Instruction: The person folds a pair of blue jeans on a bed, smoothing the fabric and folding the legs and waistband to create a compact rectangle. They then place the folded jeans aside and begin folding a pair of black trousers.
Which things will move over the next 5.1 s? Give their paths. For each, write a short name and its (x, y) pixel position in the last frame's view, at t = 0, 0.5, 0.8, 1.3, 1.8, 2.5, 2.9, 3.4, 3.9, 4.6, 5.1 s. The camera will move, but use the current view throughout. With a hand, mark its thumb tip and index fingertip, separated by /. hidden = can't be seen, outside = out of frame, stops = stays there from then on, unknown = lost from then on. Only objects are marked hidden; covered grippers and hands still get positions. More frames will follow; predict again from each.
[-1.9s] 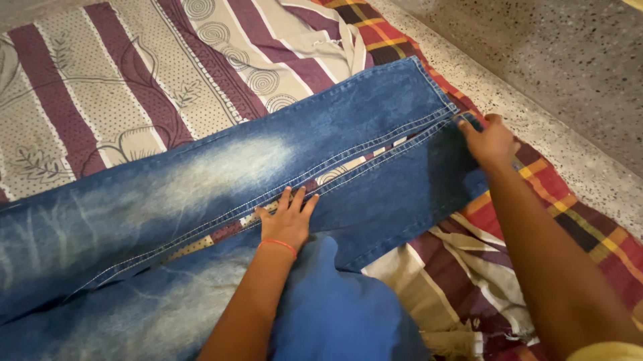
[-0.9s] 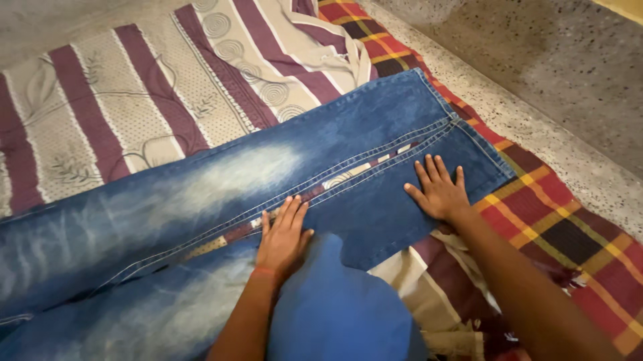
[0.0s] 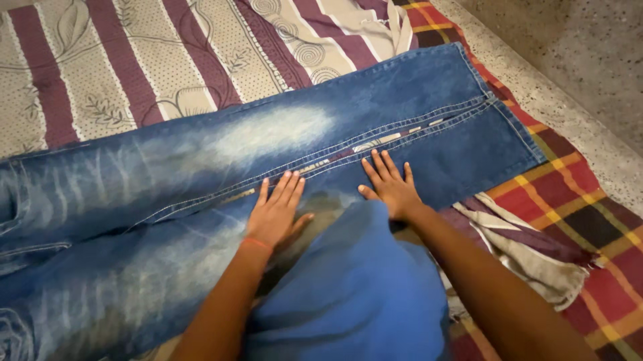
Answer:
faded blue jeans: (246, 172) (249, 173) (254, 170) (253, 171) (252, 175) (239, 187) (234, 191) (221, 195) (221, 194) (216, 195) (215, 197)
left hand: (313, 215)/(301, 178) (288, 226)/(279, 190) (283, 224)/(276, 189) (273, 220)/(254, 186) (262, 242)/(245, 209) (238, 240)/(198, 218) (241, 239)/(205, 215) (196, 270)/(172, 235) (164, 246)/(153, 229) (178, 238)/(164, 225) (184, 240)/(166, 222)
right hand: (361, 188)/(366, 159) (360, 184)/(365, 156) (361, 183)/(365, 155) (350, 181)/(357, 153) (290, 206)/(309, 176) (282, 210)/(301, 180) (237, 237)/(236, 204) (245, 232)/(249, 195) (228, 226)/(227, 208) (223, 238)/(213, 219) (217, 240)/(213, 211)

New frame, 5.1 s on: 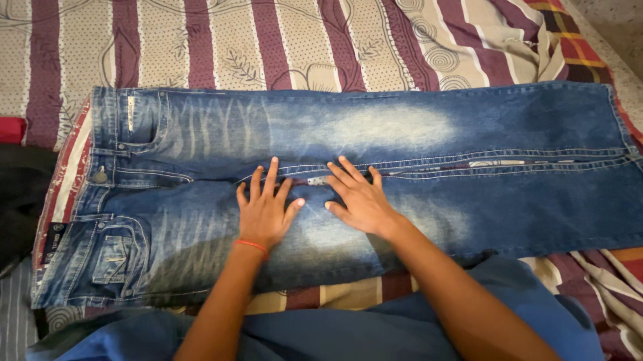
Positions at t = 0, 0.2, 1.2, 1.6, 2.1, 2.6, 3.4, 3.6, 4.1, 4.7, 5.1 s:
faded blue jeans: (337, 166) (336, 169) (333, 167) (331, 166) (329, 163) (328, 162) (329, 173) (326, 170) (320, 167) (328, 165) (323, 169)
left hand: (301, 199)/(287, 178) (293, 193)/(284, 182) (294, 198)/(296, 178) (299, 199)/(296, 186) (323, 214)/(309, 174) (320, 212)/(306, 173) (260, 215)/(238, 177) (240, 214)/(221, 177) (247, 216)/(214, 173) (237, 219)/(213, 184) (217, 188)/(211, 189)
right hand: (329, 206)/(329, 180) (329, 203)/(331, 182) (339, 185)/(341, 178) (330, 198)/(329, 194) (325, 213)/(332, 184) (367, 197)/(398, 172) (332, 205)/(341, 171) (329, 203)/(338, 167) (271, 242)/(263, 205) (272, 234)/(264, 199) (272, 231)/(263, 201)

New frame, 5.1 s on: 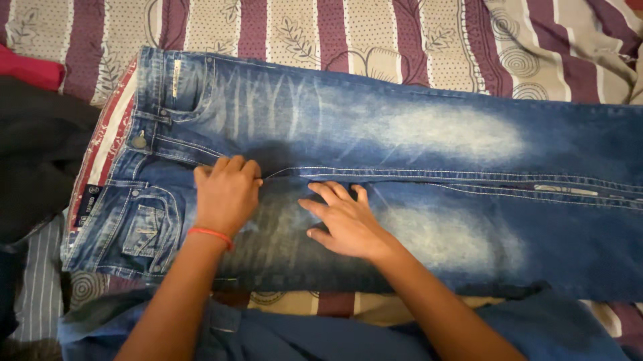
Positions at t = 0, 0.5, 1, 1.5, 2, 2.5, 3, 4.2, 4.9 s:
faded blue jeans: (372, 175) (370, 174) (370, 173) (364, 173) (360, 172) (351, 173) (358, 173) (367, 169) (377, 168)
left hand: (258, 181)/(252, 181) (253, 178)/(254, 171) (166, 200)/(152, 168) (152, 172)/(122, 156) (135, 175)/(115, 171) (121, 171)/(112, 150) (187, 180)/(174, 153) (193, 242)/(165, 175) (168, 213)/(133, 175)
right hand: (311, 234)/(304, 201) (299, 223)/(303, 185) (288, 206)/(292, 186) (201, 218)/(194, 185) (190, 229)/(184, 180) (168, 236)/(168, 190) (217, 222)/(238, 178) (265, 268)/(269, 216) (342, 244)/(334, 230)

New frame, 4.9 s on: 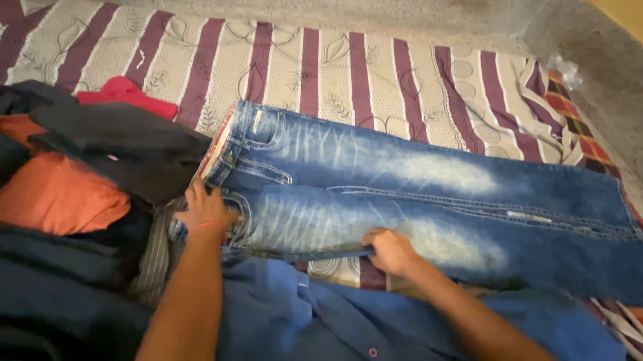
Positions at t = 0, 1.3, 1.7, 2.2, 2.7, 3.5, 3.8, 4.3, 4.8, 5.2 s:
faded blue jeans: (402, 198) (406, 192) (407, 182) (414, 181) (404, 177) (395, 189) (390, 192) stops
left hand: (238, 220)/(218, 189) (249, 158)/(255, 151) (274, 111)/(274, 103) (252, 151)/(223, 131) (239, 165)/(202, 175) (194, 173)/(162, 153) (216, 155)/(193, 140) (199, 136)/(187, 131) (213, 129)/(205, 124) (210, 126)/(197, 121)
right hand: (372, 256)/(366, 244) (467, 209)/(466, 204) (458, 158)/(460, 149) (407, 196)/(414, 178) (363, 214)/(362, 188) (357, 241)/(337, 217) (340, 218)/(336, 195) (306, 203)/(307, 179) stops

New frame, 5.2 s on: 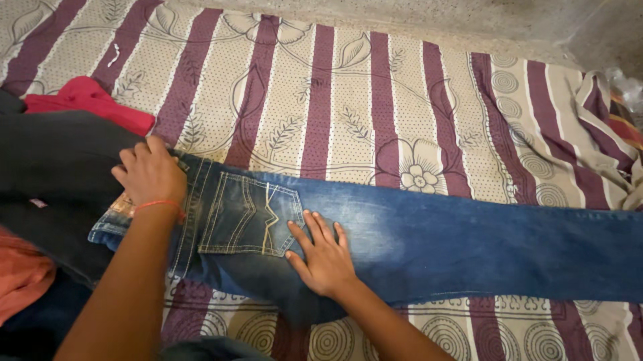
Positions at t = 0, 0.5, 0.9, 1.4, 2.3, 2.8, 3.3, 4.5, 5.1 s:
faded blue jeans: (392, 244) (393, 242) (382, 237) (383, 241) (388, 242) (380, 239) (379, 243) (367, 242) (373, 244)
left hand: (175, 155)/(158, 149) (260, 216)/(245, 182) (256, 215)/(240, 182) (247, 210)/(232, 175) (254, 218)/(239, 186) (300, 223)/(282, 191) (300, 224)/(283, 192) (344, 238)/(326, 208) (346, 245)/(331, 213)
right hand: (289, 256)/(292, 223) (295, 252)/(305, 215) (338, 225)/(361, 199) (267, 229)/(268, 202) (314, 246)/(321, 214) (306, 248)/(312, 215) (340, 224)/(353, 193) (364, 264)/(387, 228) (405, 300)/(396, 276)

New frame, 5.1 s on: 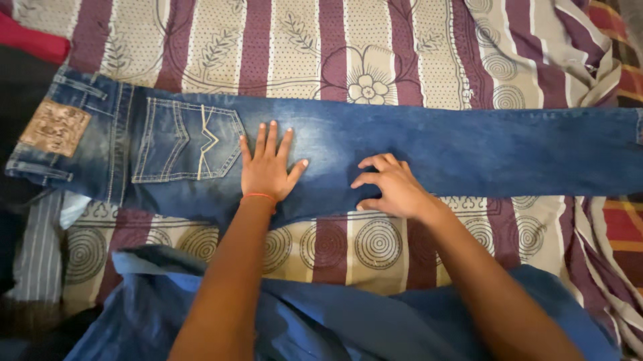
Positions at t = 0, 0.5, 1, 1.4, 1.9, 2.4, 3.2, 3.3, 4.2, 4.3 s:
left hand: (305, 161)/(288, 129) (300, 205)/(288, 163) (227, 226)/(221, 171) (214, 213)/(212, 167) (183, 217)/(183, 161) (197, 210)/(182, 155) (243, 179)/(250, 144) (288, 179)/(279, 145) (341, 215)/(340, 186) (344, 210)/(345, 189)
right hand: (362, 210)/(355, 188) (343, 211)/(343, 208) (313, 214)/(306, 213) (292, 233)/(279, 208) (289, 234)/(277, 208) (283, 225)/(278, 208) (285, 213)/(282, 180) (284, 216)/(283, 182) (407, 193)/(400, 172) (414, 196)/(409, 173)

